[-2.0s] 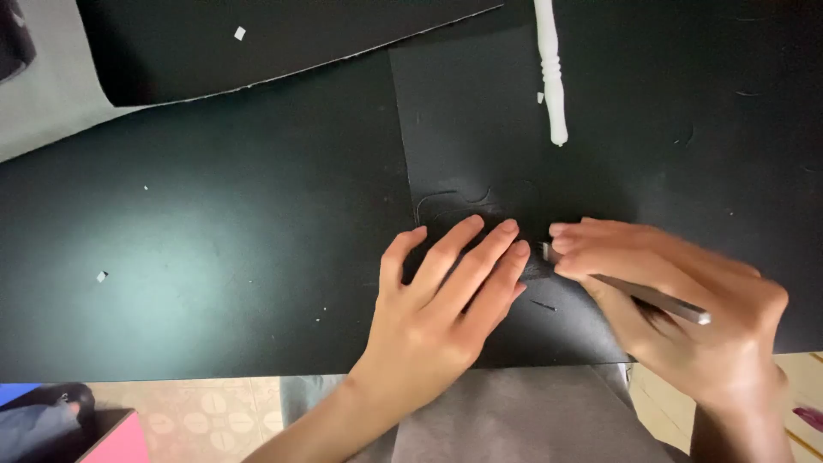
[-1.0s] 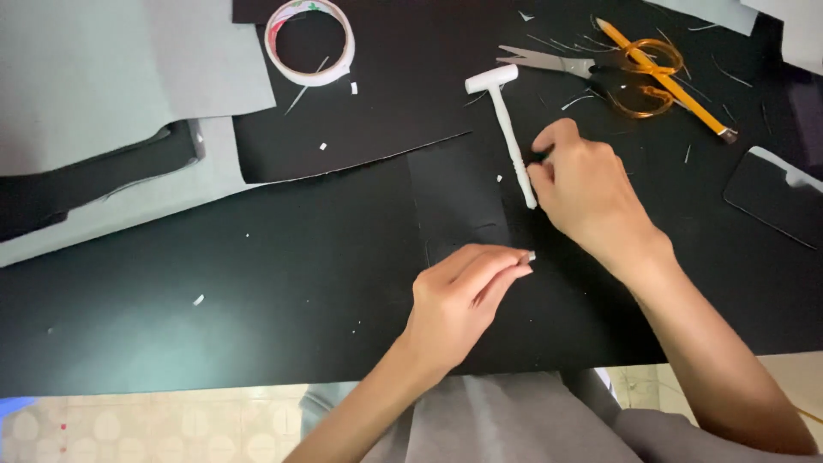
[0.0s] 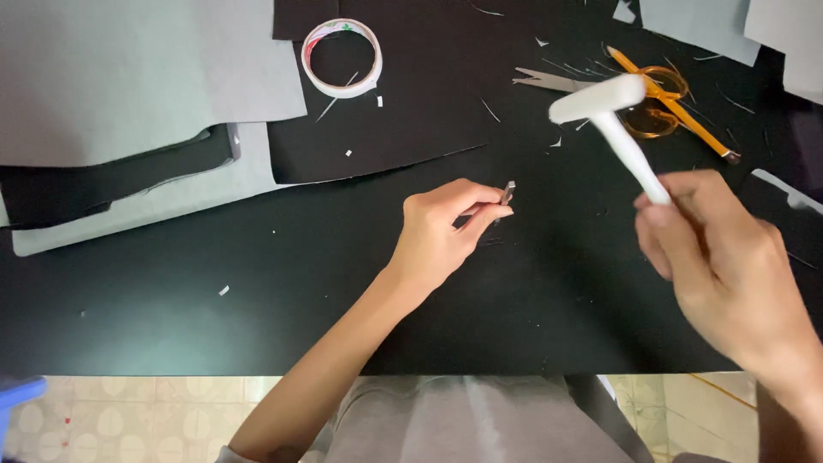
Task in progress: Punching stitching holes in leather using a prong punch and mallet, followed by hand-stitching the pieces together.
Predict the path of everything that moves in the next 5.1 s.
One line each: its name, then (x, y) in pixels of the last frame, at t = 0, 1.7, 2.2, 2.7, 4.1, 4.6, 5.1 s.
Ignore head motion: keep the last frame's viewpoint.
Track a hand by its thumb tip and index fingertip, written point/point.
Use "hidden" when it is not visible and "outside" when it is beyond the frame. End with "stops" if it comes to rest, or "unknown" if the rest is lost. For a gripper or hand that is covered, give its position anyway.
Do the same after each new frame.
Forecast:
white mallet: (622, 144) (588, 202) (672, 194) (819, 167) (722, 162) (608, 198) (624, 198)
right hand: (655, 209)/(648, 214) (655, 279)/(659, 268) (687, 294)/(697, 285) (757, 281)/(726, 270) (738, 288)/(719, 280) (641, 288)/(640, 276) (655, 260)/(650, 264)

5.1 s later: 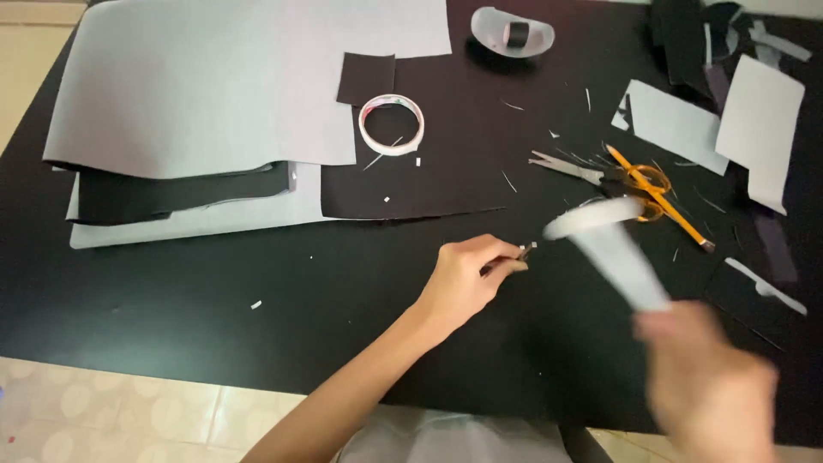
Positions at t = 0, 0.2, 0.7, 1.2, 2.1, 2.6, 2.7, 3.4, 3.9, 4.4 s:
white mallet: (621, 264) (607, 222) (574, 224) stops
metal prong punch: (523, 253) (527, 250) (528, 249) (552, 261) (561, 258) stops
left hand: (524, 261)/(523, 256) (524, 260)/(522, 254) (522, 258)/(525, 251) (501, 300)/(499, 274) (492, 281)/(500, 267) stops
right hand: (648, 321)/(643, 324) (630, 263)/(627, 272) (538, 268)/(553, 229) (522, 266)/(525, 261) (525, 263)/(534, 255) (524, 263)/(532, 258) (526, 264)/(534, 258) stops

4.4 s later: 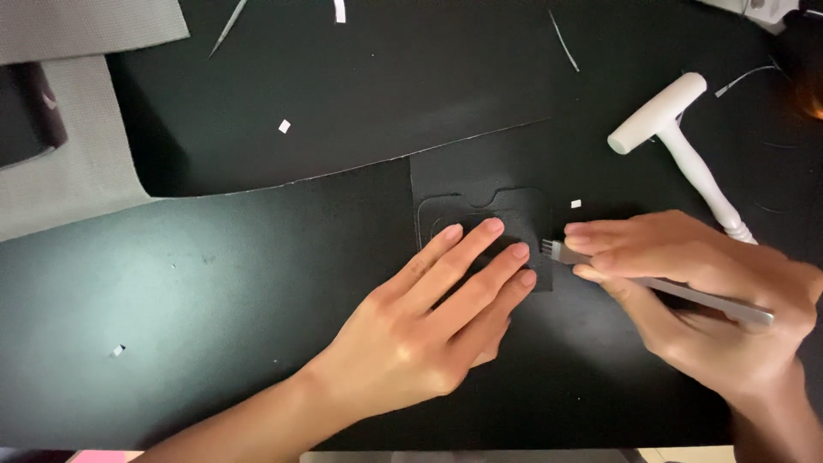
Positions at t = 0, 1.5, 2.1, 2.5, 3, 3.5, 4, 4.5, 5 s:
white mallet: (693, 166) (693, 166) (693, 166) (693, 166) (693, 166) (742, 194) (693, 262) outside outside
metal prong punch: (657, 283) (646, 277) (616, 271) (614, 302) (608, 287) (610, 293) (608, 299) (613, 291) (622, 306)
left hand: (509, 303)/(526, 282) (511, 299)/(526, 282) (619, 338)/(632, 291) (625, 306)/(623, 306) (616, 285)/(606, 294) (618, 287)/(612, 301) (618, 302)/(613, 303) (613, 307)/(615, 296) (619, 313)/(628, 309)
right hand: (588, 269)/(593, 267) (575, 249)/(584, 267) (609, 266)/(569, 251) (733, 247)/(777, 198) (750, 231)/(767, 229) outside (769, 396)/(757, 365) outside outside

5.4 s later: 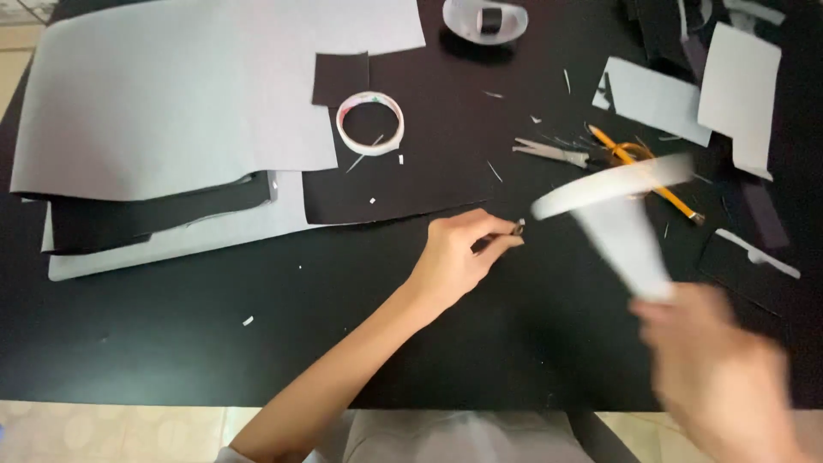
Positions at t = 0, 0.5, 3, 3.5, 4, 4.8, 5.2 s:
white mallet: (630, 244) (578, 247) (613, 256) (588, 246) (557, 214) stops
metal prong punch: (516, 231) (514, 231) (516, 235) (516, 230) (517, 230) (524, 230) (545, 240)
left hand: (518, 237)/(518, 230) (518, 237)/(517, 232) (517, 240)/(518, 236) (519, 242)/(518, 236) (520, 239)/(516, 235) (514, 262)/(504, 234) (495, 291)/(490, 268)
right hand: (676, 320)/(668, 307) (615, 311)/(613, 301) (693, 332)/(692, 322) (632, 298)/(627, 298) (573, 237)/(586, 219) (509, 233)/(516, 228) (513, 247)/(515, 244)

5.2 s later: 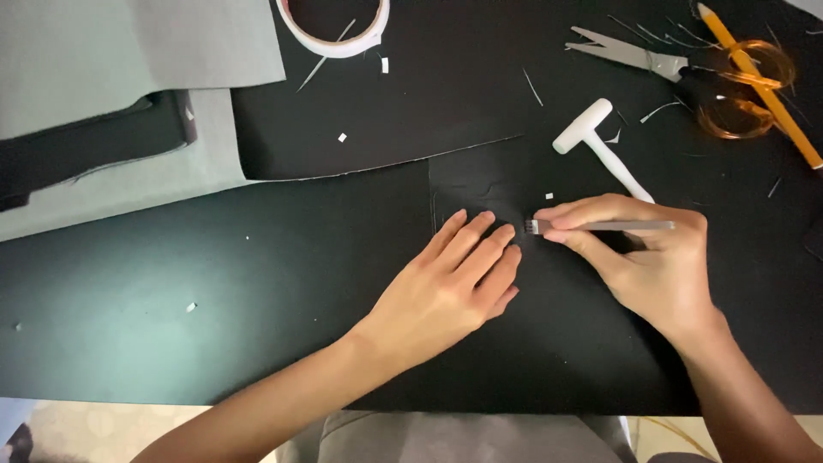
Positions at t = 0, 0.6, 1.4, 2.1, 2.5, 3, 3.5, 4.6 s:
white mallet: (613, 163) (613, 163) (613, 163) (613, 163) (613, 163) (613, 163) (613, 163) (647, 225)
metal prong punch: (601, 225) (614, 216) (604, 217) (601, 215) (601, 219) (584, 210) (579, 210) (554, 214)
left hand: (514, 280)/(510, 252) (512, 267)/(513, 247) (510, 260)/(511, 245) (508, 262)/(511, 247) (510, 263)/(511, 248) (511, 270)/(511, 247) (569, 222)/(576, 212) (556, 224)/(557, 213)
right hand: (548, 228)/(552, 225) (560, 215)/(572, 212) (552, 217)/(561, 214) (547, 207)/(550, 213) (548, 206)/(551, 214) (545, 195)/(546, 218) (559, 209)/(578, 228) (708, 304)/(717, 282)

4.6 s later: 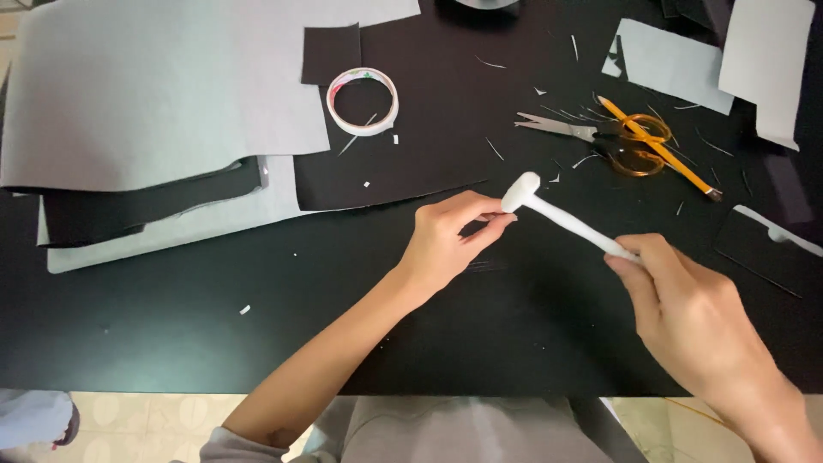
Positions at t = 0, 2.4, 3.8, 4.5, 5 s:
white mallet: (572, 224) (811, 194) (560, 166) stops
metal prong punch: (505, 213) (510, 206) (511, 199) (537, 213) (550, 207)
left hand: (508, 221)/(506, 211) (510, 217)/(509, 208) (505, 209)/(504, 203) (478, 258)/(495, 241) (475, 268)/(495, 241)
right hand: (621, 272)/(623, 256) (777, 286)/(759, 277) (500, 200)/(508, 197) (508, 227)/(509, 218) (517, 217)/(521, 214)

